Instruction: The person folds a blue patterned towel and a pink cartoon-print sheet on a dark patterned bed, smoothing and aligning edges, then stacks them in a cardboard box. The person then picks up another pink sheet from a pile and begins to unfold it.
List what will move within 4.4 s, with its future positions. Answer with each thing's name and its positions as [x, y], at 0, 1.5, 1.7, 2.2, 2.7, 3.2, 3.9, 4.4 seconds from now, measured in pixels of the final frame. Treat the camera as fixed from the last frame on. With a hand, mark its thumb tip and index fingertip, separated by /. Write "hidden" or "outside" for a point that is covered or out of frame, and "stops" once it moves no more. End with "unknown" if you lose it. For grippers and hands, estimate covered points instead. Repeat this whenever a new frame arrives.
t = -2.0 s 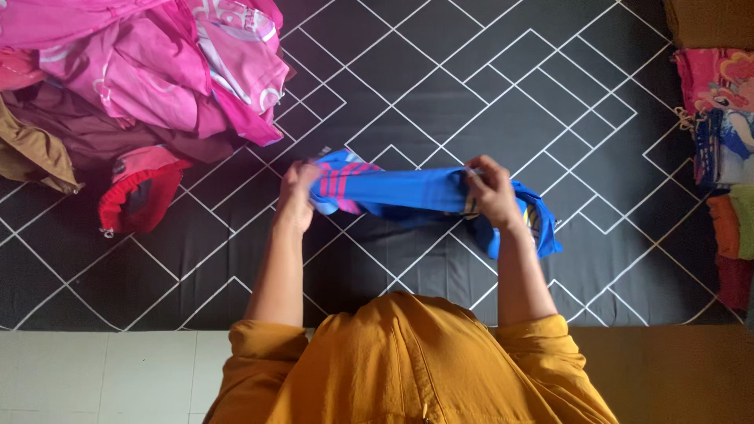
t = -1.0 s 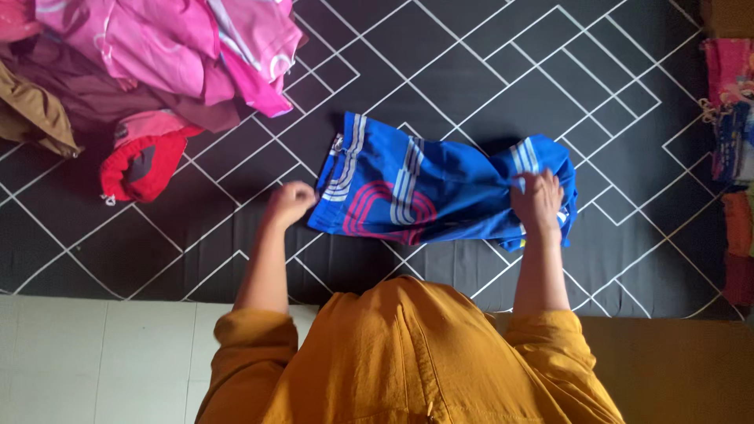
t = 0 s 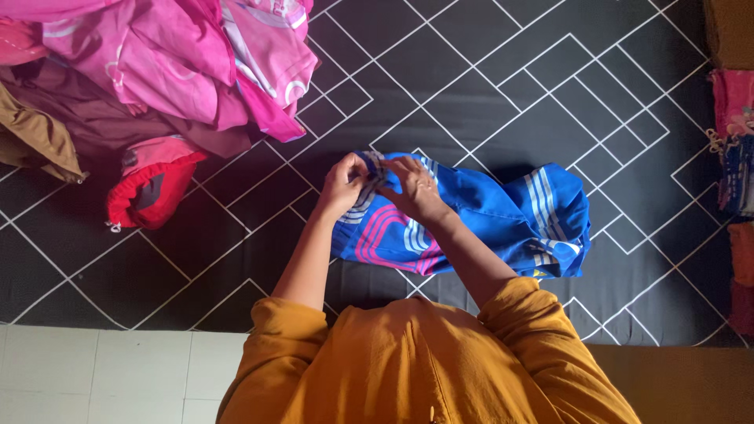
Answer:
blue patterned cloth: [465, 218] [425, 214] [426, 209] [454, 189] [557, 93] [456, 155] [473, 179] [441, 185]
left hand: [362, 179]/[360, 171] [417, 200]/[422, 188] [417, 200]/[419, 191] [385, 125]/[385, 126] [357, 123]/[361, 117] [368, 200]/[373, 195] [396, 206]/[393, 204] [410, 115]/[415, 107]
right hand: [383, 188]/[383, 167] [608, 229]/[599, 220] [595, 250]/[589, 259] [646, 208]/[643, 215] [721, 161]/[713, 167] [562, 214]/[604, 197] [639, 232]/[670, 225] [495, 128]/[494, 124]

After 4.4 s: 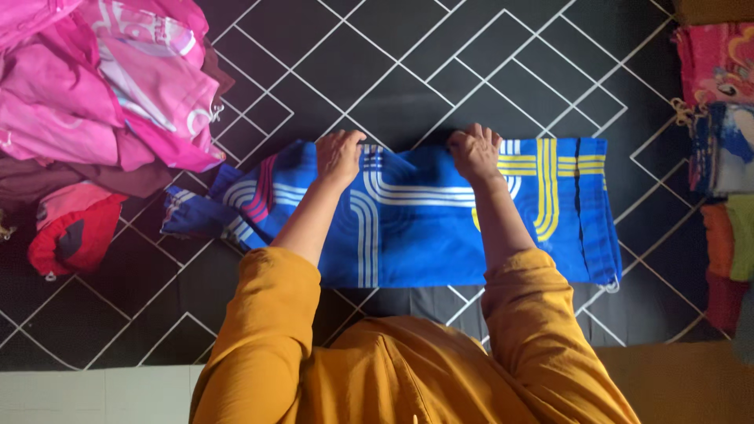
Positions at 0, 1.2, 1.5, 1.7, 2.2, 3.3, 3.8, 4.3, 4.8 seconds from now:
blue patterned cloth: [401, 216] [410, 226] [403, 226] [406, 225] [441, 212] [508, 164] [476, 204] [460, 194] [443, 183]
left hand: [359, 146]/[361, 138] [382, 152]/[376, 151] [376, 145]/[374, 149] [375, 143]/[369, 138] [383, 197]/[378, 175] [665, 132]/[693, 115] [389, 160]/[381, 134] [258, 212]/[242, 207] [250, 275]/[240, 278]
right hand: [453, 144]/[452, 140] [391, 301]/[382, 301] [391, 297]/[385, 298] [398, 302]/[392, 301] [605, 284]/[611, 276] [710, 256]/[717, 251] [546, 185]/[557, 165] [268, 169]/[265, 157] [251, 160]/[245, 147]

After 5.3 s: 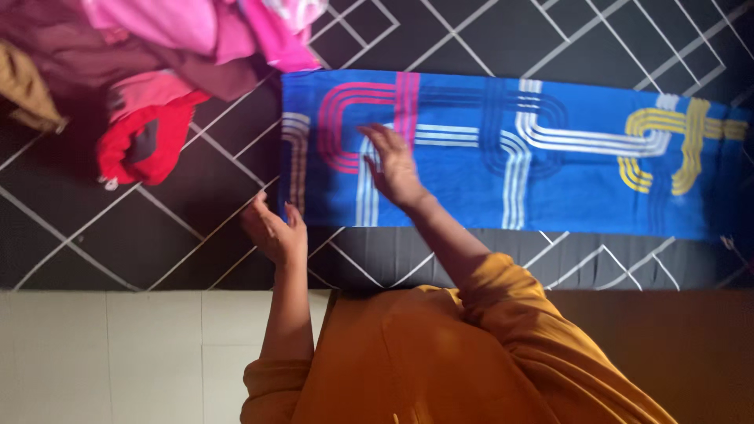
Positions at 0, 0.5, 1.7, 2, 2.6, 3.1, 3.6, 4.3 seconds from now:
blue patterned cloth: [507, 153] [507, 153] [479, 152] [431, 163] [416, 171] [407, 171] [405, 158] [595, 75]
left hand: [288, 204]/[265, 193] [496, 216]/[496, 179] [438, 133]/[454, 125] [370, 125]/[385, 122] [301, 158]/[294, 128] [281, 181]/[266, 172] [311, 195]/[295, 182] [403, 15]/[392, 27]
right hand: [366, 157]/[361, 127] [634, 232]/[656, 221] [584, 158]/[570, 154] [396, 219]/[393, 204] [318, 257]/[306, 242] [378, 211]/[365, 190] [531, 187]/[536, 188] outside

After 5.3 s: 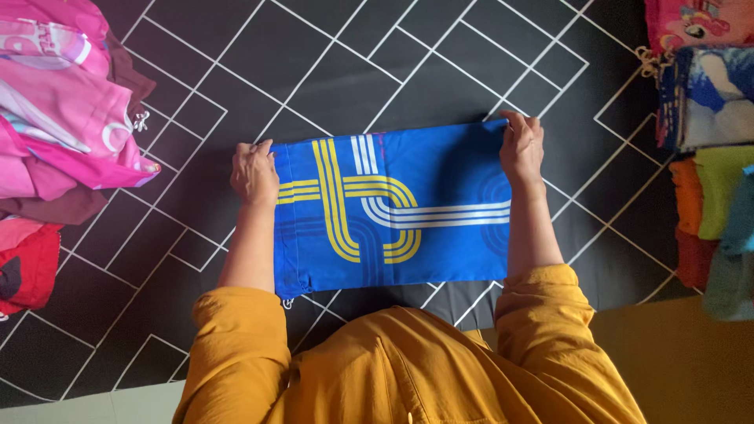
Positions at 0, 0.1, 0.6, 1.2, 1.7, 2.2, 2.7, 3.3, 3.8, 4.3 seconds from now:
blue patterned cloth: [395, 210] [393, 207] [394, 207] [389, 216] [387, 224] [386, 215] [388, 193] [392, 200] [335, 217] [339, 211]
left hand: [272, 156]/[270, 142] [274, 155]/[272, 146] [263, 149]/[264, 145] [334, 178]/[315, 148] [275, 281]/[261, 278] [275, 281]/[262, 275] [346, 225]/[331, 198] [385, 153]/[374, 125] [329, 262]/[329, 239] [281, 234]/[296, 224]
right hand: [508, 127]/[502, 114] [504, 126]/[500, 117] [508, 120]/[506, 116] [438, 159]/[462, 125] [511, 258]/[517, 263] [512, 263]/[521, 271] [526, 207]/[535, 194] [506, 188]/[506, 161] [350, 218]/[356, 170] [297, 229]/[297, 195]

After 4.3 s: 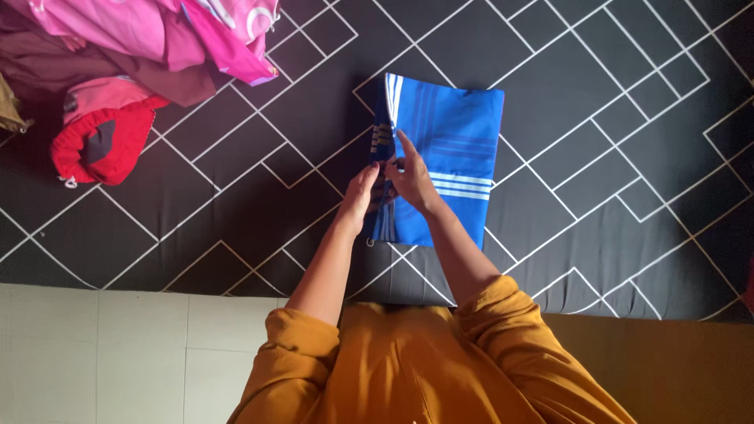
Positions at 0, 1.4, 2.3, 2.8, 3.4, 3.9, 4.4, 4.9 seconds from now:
blue patterned cloth: [436, 163] [453, 155] [443, 166] [473, 109] [460, 182] [454, 187] [451, 187] [451, 223]
left hand: [374, 164]/[385, 161] [446, 170]/[450, 131] [396, 123]/[381, 99] [427, 63]/[422, 59] [385, 217]/[396, 223] [440, 193]/[434, 151] [404, 163]/[418, 180] [371, 154]/[406, 180]
right hand: [388, 166]/[399, 131] [455, 169]/[470, 133] [523, 173]/[532, 154] [566, 74]/[566, 71] [542, 242]/[526, 231] [464, 186]/[484, 148] [478, 123]/[486, 94] [487, 210]/[465, 203]

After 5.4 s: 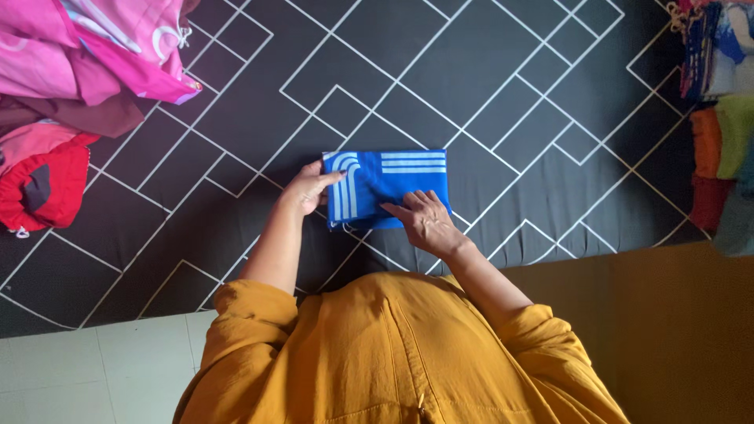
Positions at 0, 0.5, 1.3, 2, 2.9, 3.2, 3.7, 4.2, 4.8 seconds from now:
blue patterned cloth: [386, 188] [387, 187] [376, 176] [417, 128] [450, 137] [632, 31] outside [690, 47] [690, 47]
left hand: [343, 175]/[342, 168] [334, 186]/[318, 161] [332, 179]/[310, 154] [361, 148]/[361, 138] [405, 123]/[404, 124] [592, 8]/outside outside outside [742, 41]/outside
right hand: [408, 218]/[386, 206] [423, 196]/[411, 181] [436, 174]/[454, 151] [483, 143]/[483, 131] [509, 132]/[514, 116] [732, 32]/[743, 4] outside outside outside

